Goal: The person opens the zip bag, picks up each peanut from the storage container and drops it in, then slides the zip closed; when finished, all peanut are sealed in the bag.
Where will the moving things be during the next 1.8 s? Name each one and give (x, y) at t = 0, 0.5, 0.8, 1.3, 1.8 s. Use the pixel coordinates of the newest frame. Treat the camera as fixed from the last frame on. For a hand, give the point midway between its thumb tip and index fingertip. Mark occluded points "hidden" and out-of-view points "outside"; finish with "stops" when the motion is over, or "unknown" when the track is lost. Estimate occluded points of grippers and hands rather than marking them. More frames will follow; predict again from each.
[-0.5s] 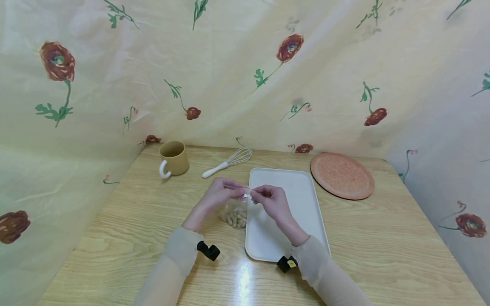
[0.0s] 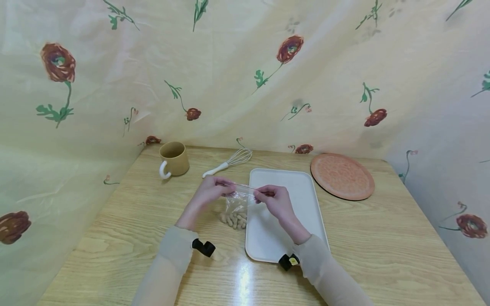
left hand: (243, 187) (237, 186) (235, 187) (233, 185) unknown

